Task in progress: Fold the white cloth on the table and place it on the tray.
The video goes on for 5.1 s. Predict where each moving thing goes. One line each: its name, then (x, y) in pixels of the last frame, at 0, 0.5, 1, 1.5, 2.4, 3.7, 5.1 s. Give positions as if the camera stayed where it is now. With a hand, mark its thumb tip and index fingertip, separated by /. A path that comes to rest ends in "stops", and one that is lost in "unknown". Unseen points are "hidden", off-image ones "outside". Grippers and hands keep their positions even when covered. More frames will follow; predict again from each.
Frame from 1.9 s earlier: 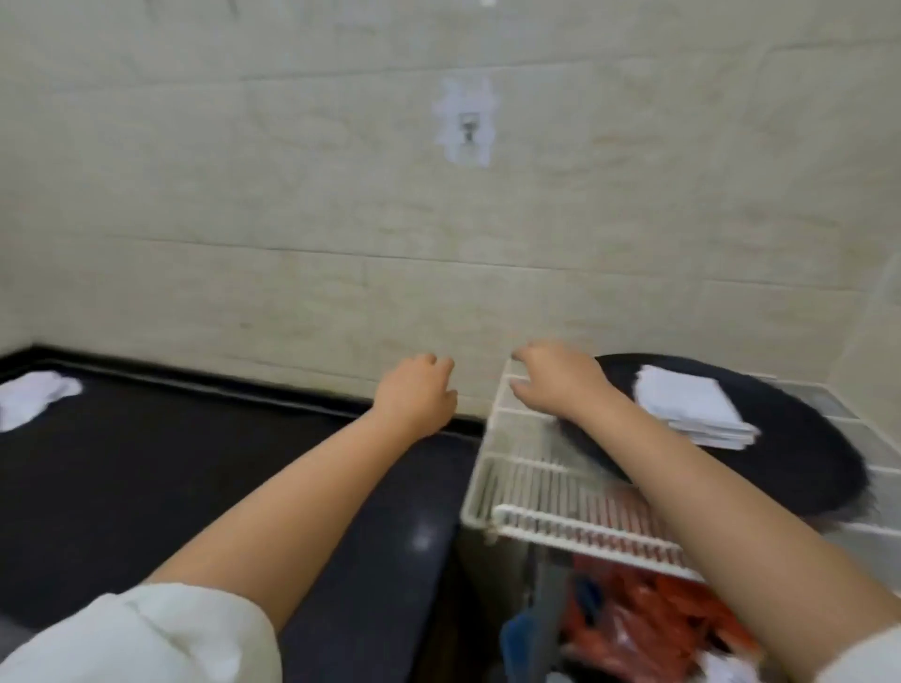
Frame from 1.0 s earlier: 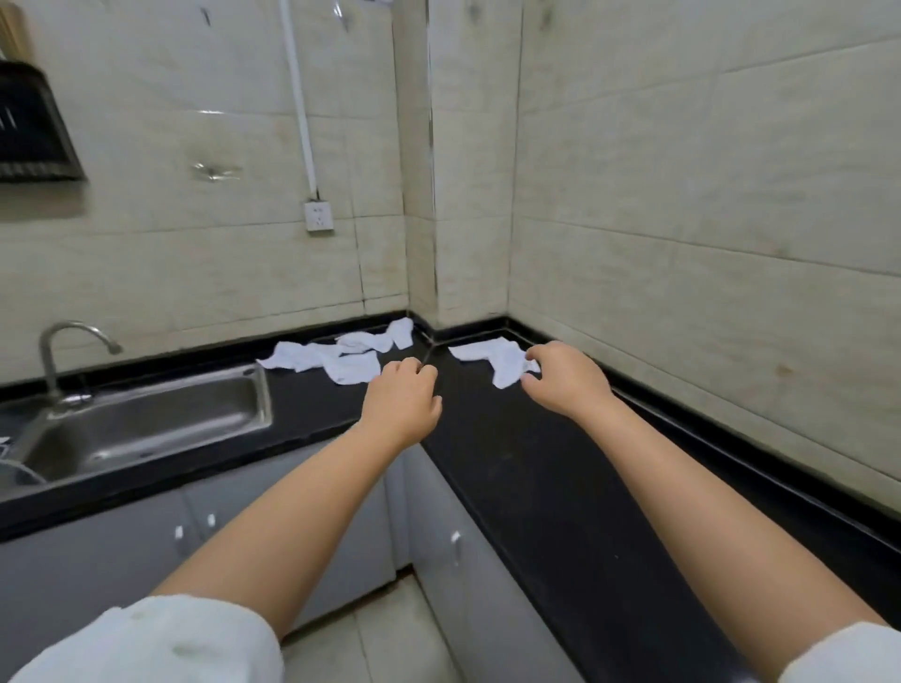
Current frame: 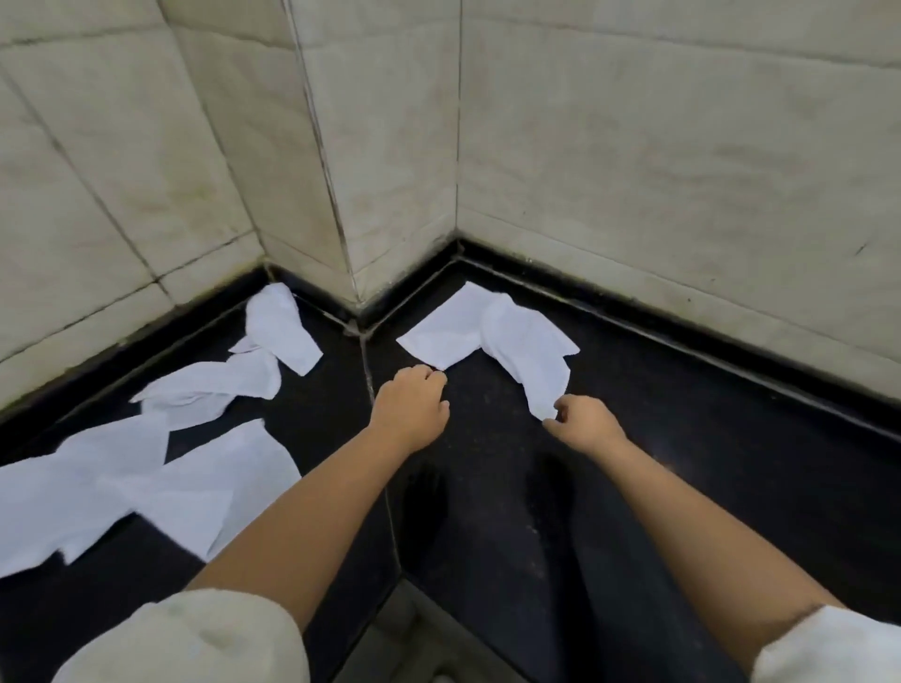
white cloth: (531, 348) (525, 340) (573, 407) (687, 499) (671, 595) (693, 487) (610, 505)
left hand: (446, 394)/(441, 372) (460, 417)/(462, 400) (598, 461)/(589, 440) (657, 491)/(654, 501) (570, 556)/(571, 556) (572, 474)/(567, 482) (513, 478)/(492, 445)
right hand: (547, 419)/(558, 413) (545, 401)/(547, 411) (630, 458)/(619, 449) (783, 531)/(771, 532) outside (795, 588)/(773, 579) (549, 551)/(559, 529)

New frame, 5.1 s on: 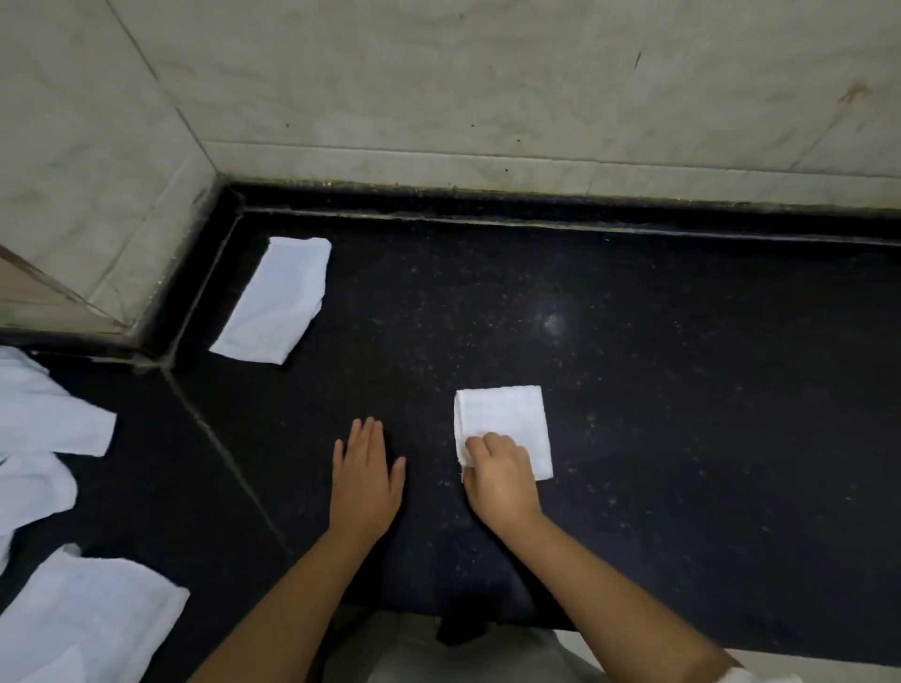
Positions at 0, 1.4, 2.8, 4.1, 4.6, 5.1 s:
white cloth: (504, 425) outside outside outside outside outside
left hand: (404, 451)/(374, 419) outside outside outside outside unknown
right hand: (468, 492)/(468, 470) outside outside outside outside unknown

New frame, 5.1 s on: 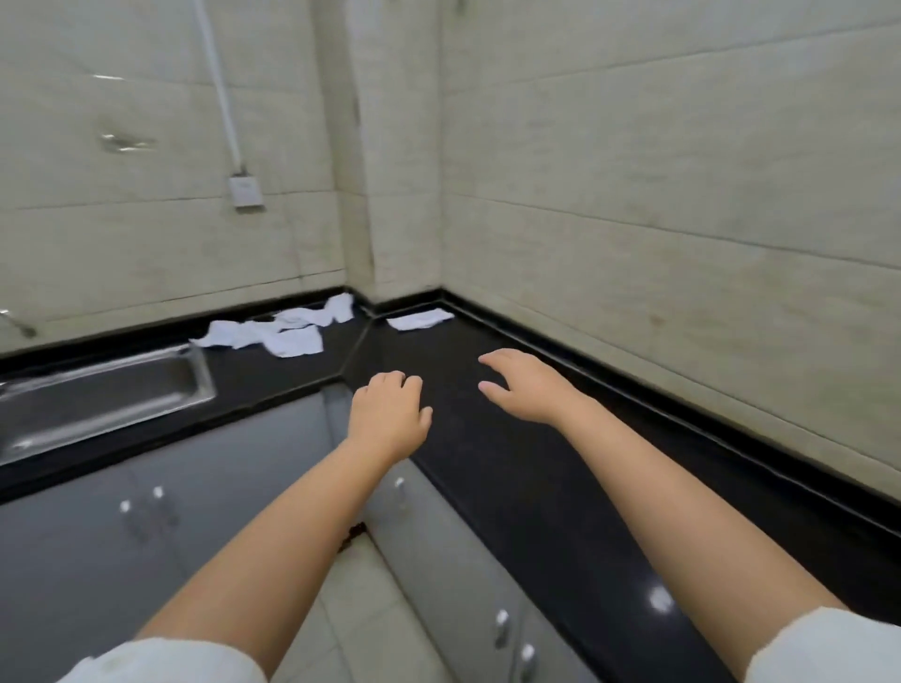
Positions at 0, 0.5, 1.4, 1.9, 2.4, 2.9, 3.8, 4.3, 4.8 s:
white cloth: (420, 320) (420, 320) (415, 314) (394, 311) (434, 314) (439, 326) (416, 370) (423, 394) (426, 402)
left hand: (428, 400)/(415, 380) (328, 305)/(322, 300) (368, 314)/(371, 308) (389, 312)/(388, 323) (430, 274)/(433, 287) (452, 299)/(456, 306) (396, 365)/(389, 362) (426, 366)/(425, 372) (424, 374)/(430, 378)
right hand: (480, 382)/(479, 354) (385, 297)/(389, 288) (399, 329)/(408, 332) (399, 320)/(397, 324) (469, 313)/(467, 317) (448, 323)/(460, 327) (428, 403)/(425, 405) (463, 402)/(462, 405) (467, 411)/(468, 417)

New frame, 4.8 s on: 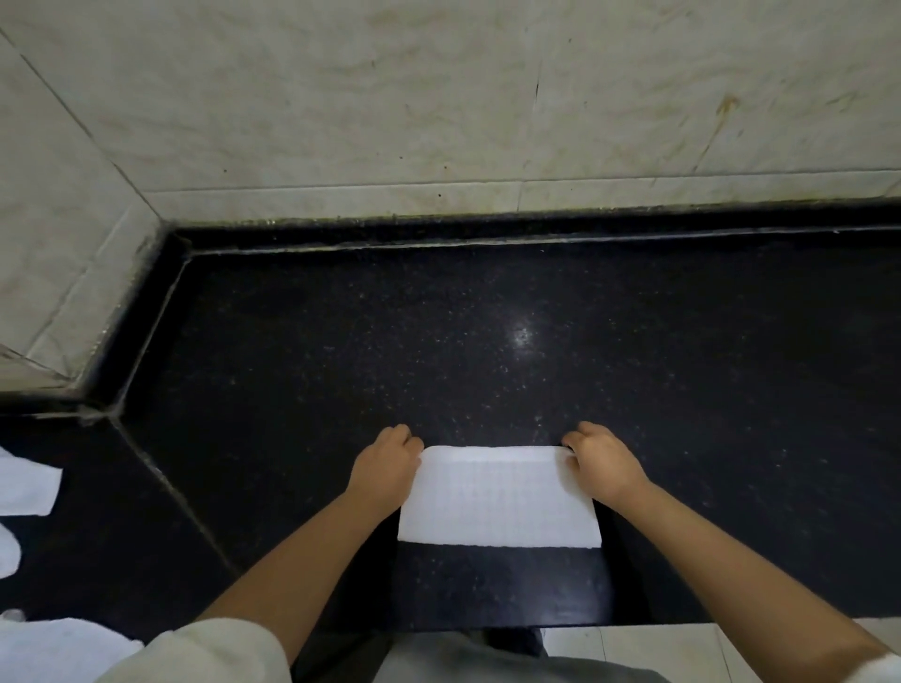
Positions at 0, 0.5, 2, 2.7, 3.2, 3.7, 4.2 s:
white cloth: (498, 496) (488, 428) (441, 447) (430, 449) (462, 464) outside outside
left hand: (416, 448)/(418, 438) (397, 470)/(391, 477) (330, 484)/(320, 461) (353, 517)/(360, 505) (432, 520)/(435, 522) outside outside
right hand: (577, 447)/(568, 449) (587, 479)/(577, 471) (416, 497)/(411, 500) (459, 522)/(437, 484) (493, 495)/(481, 480) outside outside

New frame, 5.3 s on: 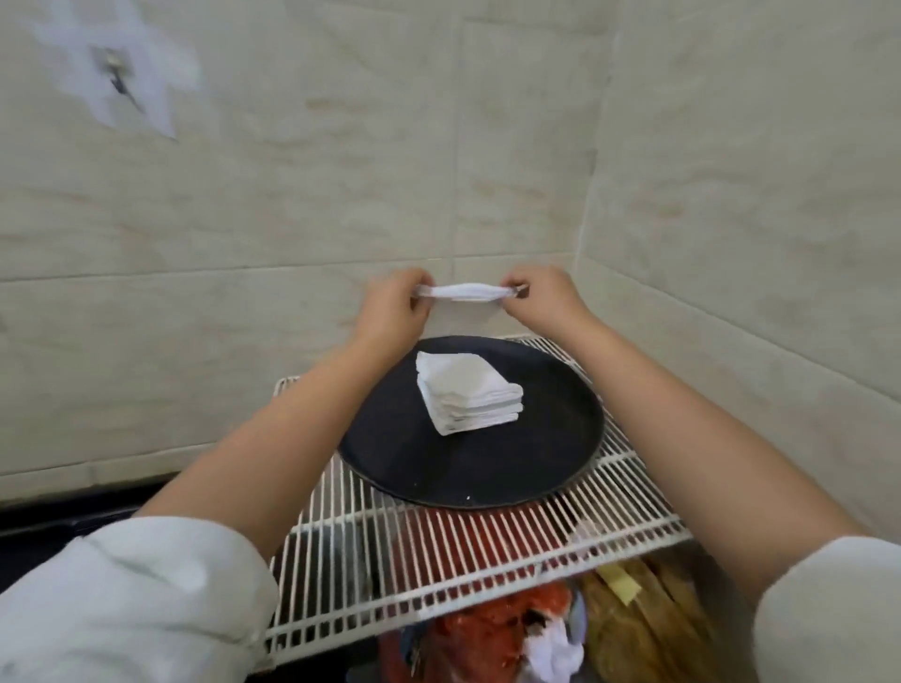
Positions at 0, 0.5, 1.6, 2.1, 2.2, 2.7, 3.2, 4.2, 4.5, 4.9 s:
white cloth: (466, 300) (469, 368) hidden hidden hidden hidden hidden hidden hidden hidden
left hand: (422, 297)/(429, 290) (462, 384)/(461, 373) unknown
right hand: (507, 299)/(497, 300) (524, 382)/(514, 388) unknown

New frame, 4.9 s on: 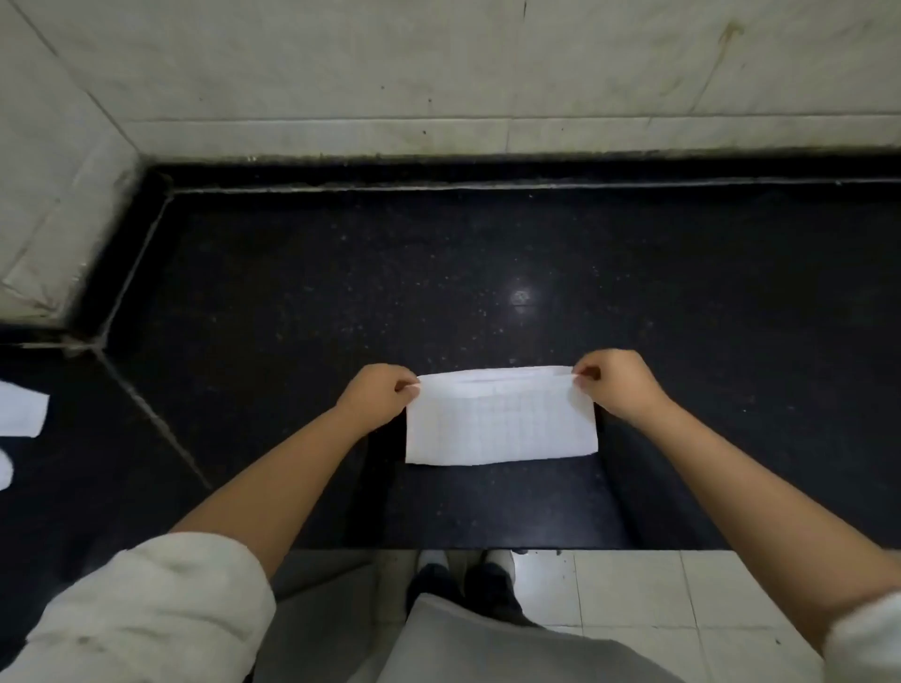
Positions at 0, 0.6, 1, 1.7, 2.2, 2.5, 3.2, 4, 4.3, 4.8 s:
white cloth: (500, 415) (499, 415) (485, 289) (475, 403) (467, 401) (414, 394) (415, 405) (707, 459) outside outside
left hand: (414, 384)/(419, 390) (419, 379)/(421, 368) (399, 310)/(401, 303) (431, 399)/(407, 360) (434, 409)/(404, 359) (376, 404)/(355, 372) (391, 458)/(395, 434) (645, 448)/(659, 436) outside outside
right hand: (584, 372)/(573, 374) (569, 373)/(559, 358) (597, 302)/(582, 301) (551, 417)/(568, 420) (544, 410)/(546, 412) (436, 388)/(435, 394) (473, 476)/(449, 455) (754, 495)/(734, 458) outside outside

